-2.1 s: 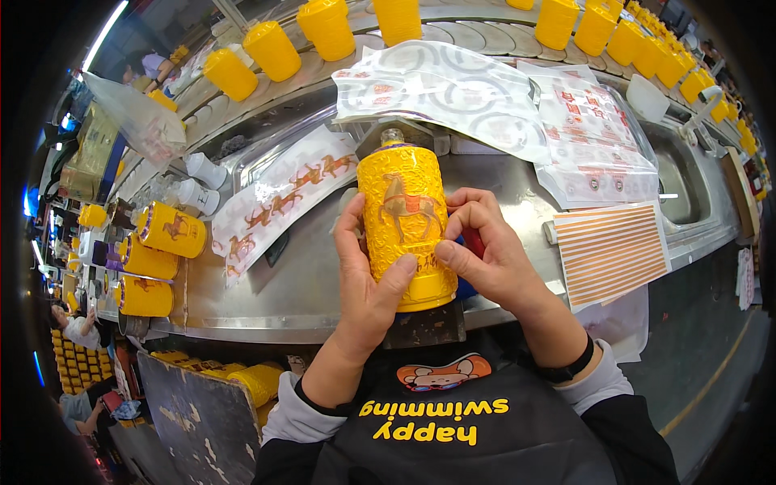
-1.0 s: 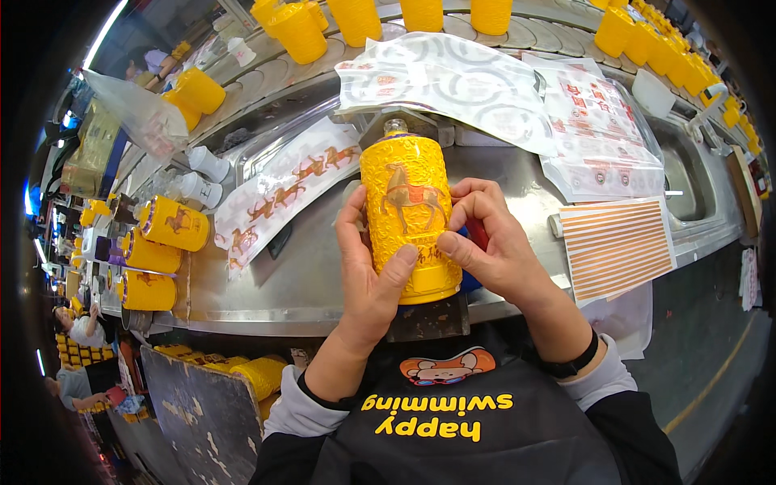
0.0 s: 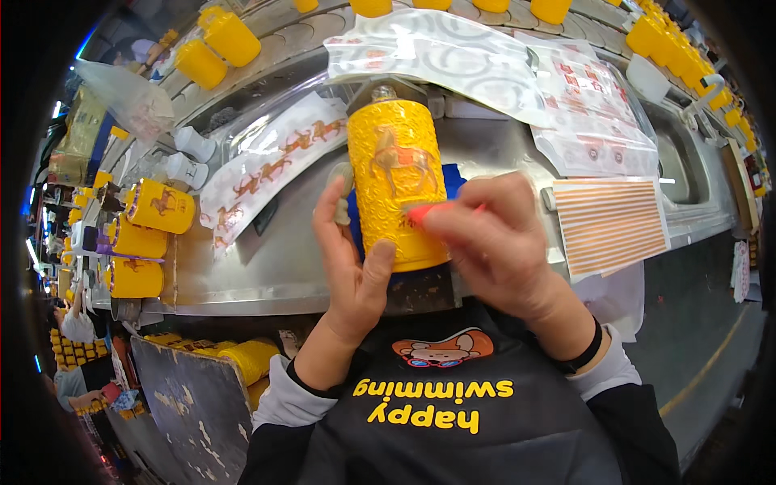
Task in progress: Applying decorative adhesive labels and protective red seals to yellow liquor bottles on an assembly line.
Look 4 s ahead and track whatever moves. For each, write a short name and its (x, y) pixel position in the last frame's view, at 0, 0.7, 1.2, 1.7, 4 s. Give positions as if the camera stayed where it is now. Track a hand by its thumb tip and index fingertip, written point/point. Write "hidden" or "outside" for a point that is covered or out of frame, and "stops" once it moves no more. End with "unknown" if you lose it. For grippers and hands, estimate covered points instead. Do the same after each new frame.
yellow liquor bottle with horse decal: (398, 184) (426, 195) (416, 194) (398, 197) (392, 176)
red squeegee card: (436, 215) hidden hidden (519, 206) hidden
thin orange decal strip: hidden hidden (574, 161) (459, 263) (504, 248)
left hand: (389, 242)/(337, 181) (409, 255)/(347, 187) (409, 256)/(351, 190) (414, 259)/(363, 198) outside
right hand: (452, 225)/(448, 204) (593, 185)/(572, 171) (580, 162)/(584, 160) (492, 247)/(495, 244) unknown

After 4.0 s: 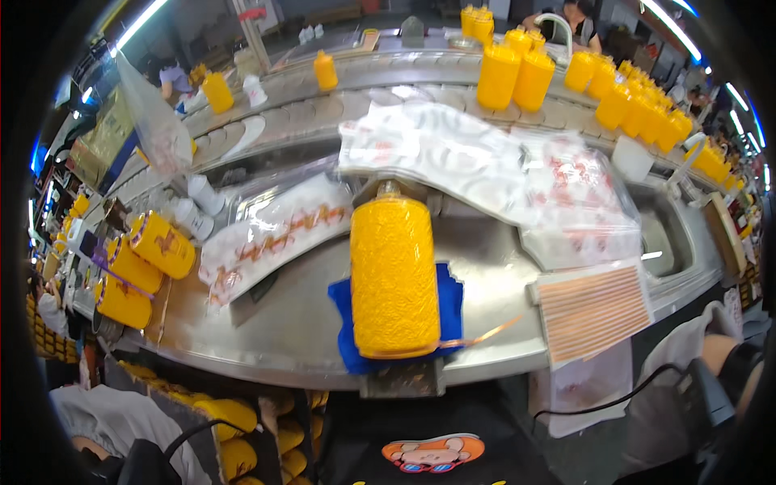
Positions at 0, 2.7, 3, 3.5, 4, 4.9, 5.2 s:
red squeegee card: hidden hidden (500, 334) (462, 328) stops
thin orange decal strip: (480, 337) (427, 349) (418, 349) (400, 352) (397, 351) (402, 351) (405, 350)
left hand: outside (383, 346)/(355, 299) (380, 346)/(355, 297) (391, 345)/(356, 295) (374, 341)/(354, 293) (385, 347)/(352, 294) (394, 347)/(352, 293)

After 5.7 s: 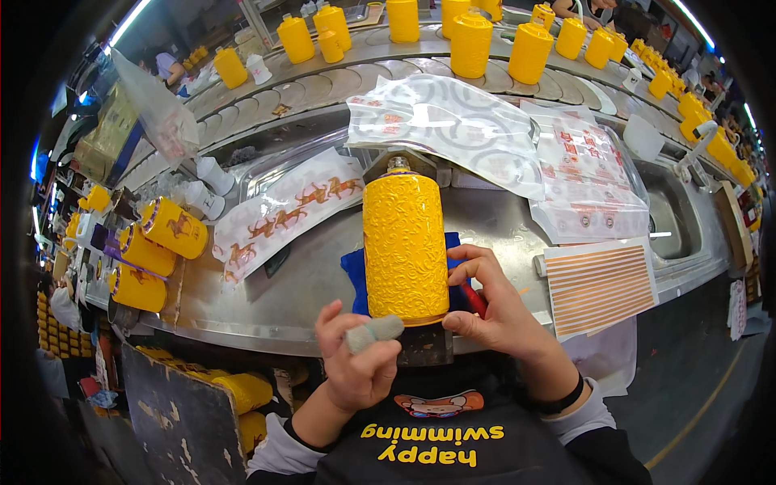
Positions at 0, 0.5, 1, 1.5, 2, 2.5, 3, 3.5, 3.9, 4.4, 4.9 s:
red squeegee card: (474, 299) (481, 303) (492, 306) (504, 308) (516, 311) (518, 305) (522, 306) (523, 305) hidden hidden hidden
thin orange decal strip: (422, 321) (422, 320) (435, 315) (439, 320) (450, 320) (452, 317) (454, 316) (455, 314) (449, 318) (454, 314) (446, 316)
left hand: (395, 348)/(387, 331) (414, 321)/(395, 288) (394, 350)/(394, 347) (391, 343)/(388, 340) (402, 340)/(404, 338) (405, 345)/(411, 343) (403, 341)/(412, 339) (410, 325)/(415, 323) (396, 334)/(394, 341) (407, 345)/(423, 344) (402, 341)/(409, 338)
right hand: (440, 327)/(455, 281) (444, 333)/(454, 282) (465, 317)/(464, 302) (477, 336)/(482, 331) (489, 324)/(495, 321) (492, 318)/(498, 317) (497, 317)/(504, 318) (498, 316)/(506, 316) (496, 319)/(505, 319) (492, 317)/(500, 315) (487, 315)/(496, 314)

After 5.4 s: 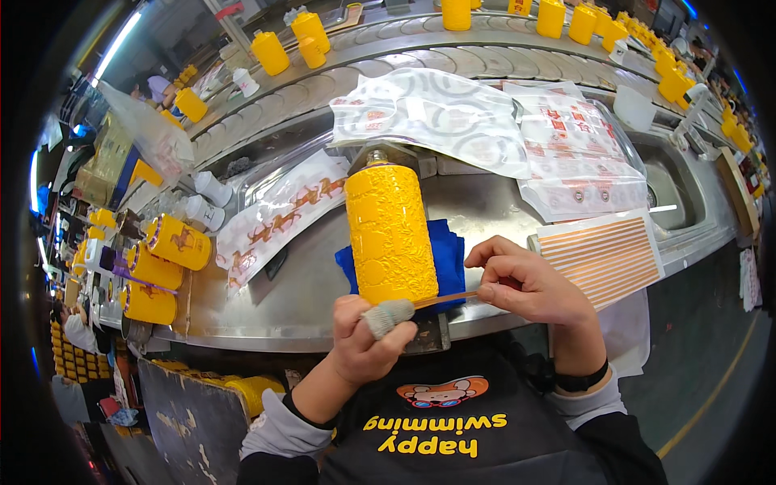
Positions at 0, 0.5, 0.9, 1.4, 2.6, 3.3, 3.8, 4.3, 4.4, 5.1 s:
red squeegee card: hidden hidden hidden hidden (484, 288) (482, 288) (467, 283) (451, 278) (453, 279) (457, 283)
thin orange decal strip: (444, 298) (442, 300) (442, 301) (436, 301) (438, 301) (435, 300) (438, 298) (403, 309) stops
left hand: (401, 330)/(407, 327) (402, 330)/(407, 331) (403, 329)/(409, 329) (405, 331)/(411, 329) (408, 334)/(415, 332) (409, 333)/(417, 330) (412, 329)/(426, 328) (393, 312)/(360, 278) (396, 312)/(361, 277) (408, 312)/(359, 260)
right hand: (480, 297)/(491, 296) (480, 299)/(490, 299) (477, 300)/(486, 299) (472, 300)/(481, 299) (458, 301)/(468, 303) (453, 301)/(461, 301) (458, 297)/(466, 292) (425, 314)/(429, 255) (428, 313)/(432, 254) (429, 315)/(431, 243)

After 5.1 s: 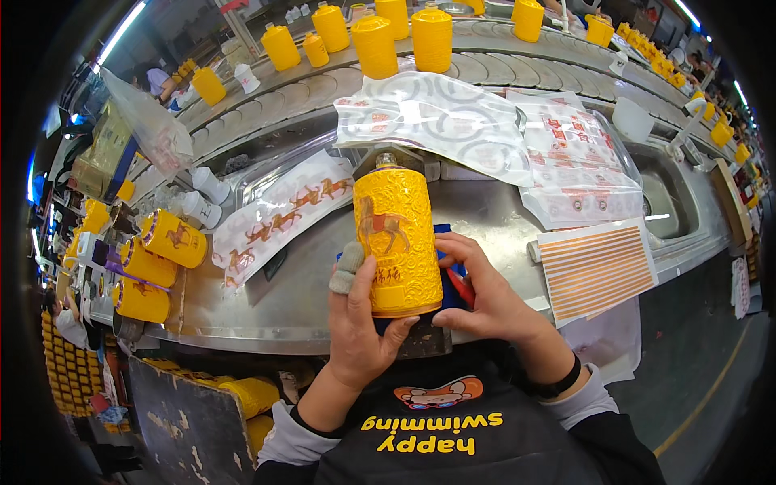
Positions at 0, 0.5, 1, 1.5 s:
left hand: (411, 315)/(364, 263) (398, 310)/(359, 255) (393, 315)/(357, 251) (410, 311)/(359, 256)
right hand: (433, 319)/(436, 247) (432, 313)/(431, 249) (432, 313)/(431, 248) (441, 321)/(438, 265)

